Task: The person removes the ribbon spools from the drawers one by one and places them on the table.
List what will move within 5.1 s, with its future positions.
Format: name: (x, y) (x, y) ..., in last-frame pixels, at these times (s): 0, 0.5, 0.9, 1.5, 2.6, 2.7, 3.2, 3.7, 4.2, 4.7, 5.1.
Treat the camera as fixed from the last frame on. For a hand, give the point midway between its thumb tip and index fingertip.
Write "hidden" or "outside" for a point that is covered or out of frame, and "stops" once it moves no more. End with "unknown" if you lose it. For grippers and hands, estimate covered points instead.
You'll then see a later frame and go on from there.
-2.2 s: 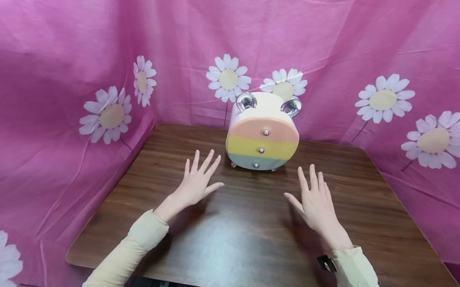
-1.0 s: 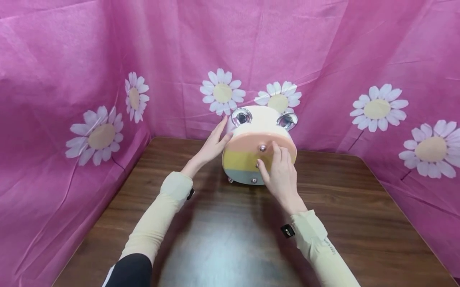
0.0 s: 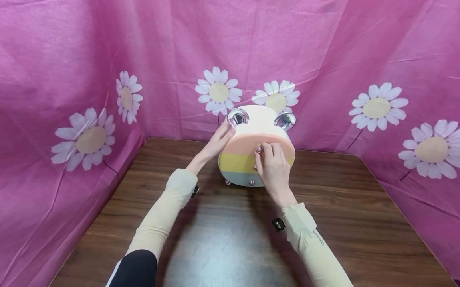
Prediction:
peach top drawer: (258, 146) (259, 146) (259, 148) (262, 152) (260, 160) stops
right hand: (265, 148) (267, 150) (269, 152) (271, 162) (272, 180) (272, 181) (271, 182) (270, 185) (295, 158) (281, 155) (276, 158)

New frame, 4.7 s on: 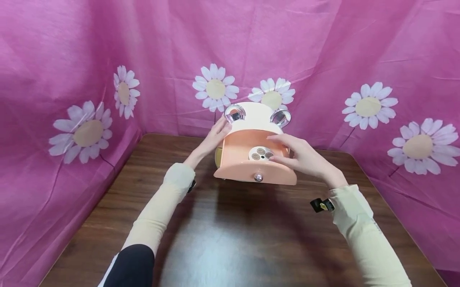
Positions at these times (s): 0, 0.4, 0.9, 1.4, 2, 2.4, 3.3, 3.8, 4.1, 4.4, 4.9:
cream ribbon spool with holes: (262, 155) (262, 155) (263, 155) (263, 156) (266, 153) (271, 150) (298, 147) (313, 153) (318, 164) (315, 178) (313, 192)
right hand: (275, 150) (271, 154) (268, 155) (268, 156) (272, 153) (277, 152) (301, 148) (319, 154) (324, 164) (323, 178) (320, 192)

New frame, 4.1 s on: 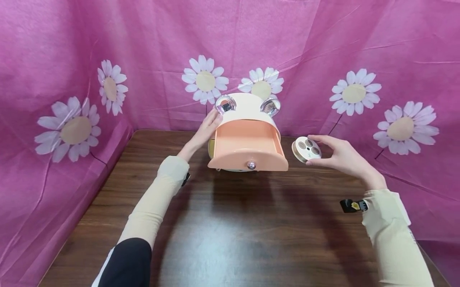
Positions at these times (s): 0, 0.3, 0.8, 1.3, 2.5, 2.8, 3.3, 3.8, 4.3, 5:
cream ribbon spool with holes: (307, 149) (305, 164) (304, 178) (303, 184) (305, 188) stops
right hand: (313, 151) (313, 164) (311, 179) (310, 185) (310, 189) (310, 190) (312, 188) (301, 169) (272, 171) (257, 168)

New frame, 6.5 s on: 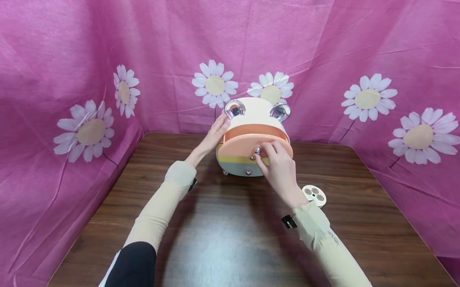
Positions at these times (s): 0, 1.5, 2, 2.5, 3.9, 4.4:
right hand: (263, 151) (262, 140) (261, 141) (261, 152) (257, 159) (258, 157)

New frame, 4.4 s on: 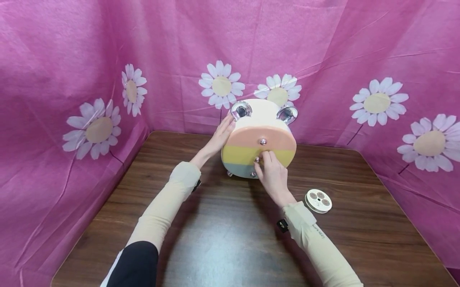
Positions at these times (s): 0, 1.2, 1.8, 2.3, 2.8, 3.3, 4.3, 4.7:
yellow middle drawer: (258, 157) (258, 159) (259, 161) (260, 164) (261, 167) (261, 169) stops
right hand: (264, 159) (265, 164) (266, 170) (266, 177) (268, 181) (269, 186) stops

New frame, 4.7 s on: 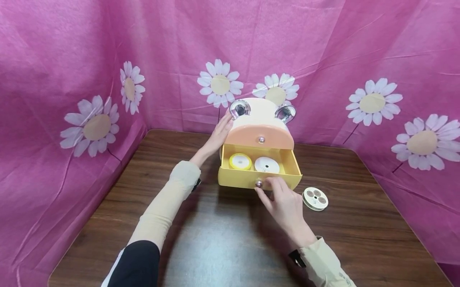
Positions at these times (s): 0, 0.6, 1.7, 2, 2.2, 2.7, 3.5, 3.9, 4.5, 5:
yellow ribbon spool: (240, 162) (240, 162) (240, 162) (235, 160) (235, 160) (233, 160) (236, 156) (249, 156) (304, 155) (344, 184)
right hand: (267, 185) (259, 158) (246, 166) (244, 165) (244, 165) (245, 164) (252, 159) (265, 157) (316, 157) (353, 186)

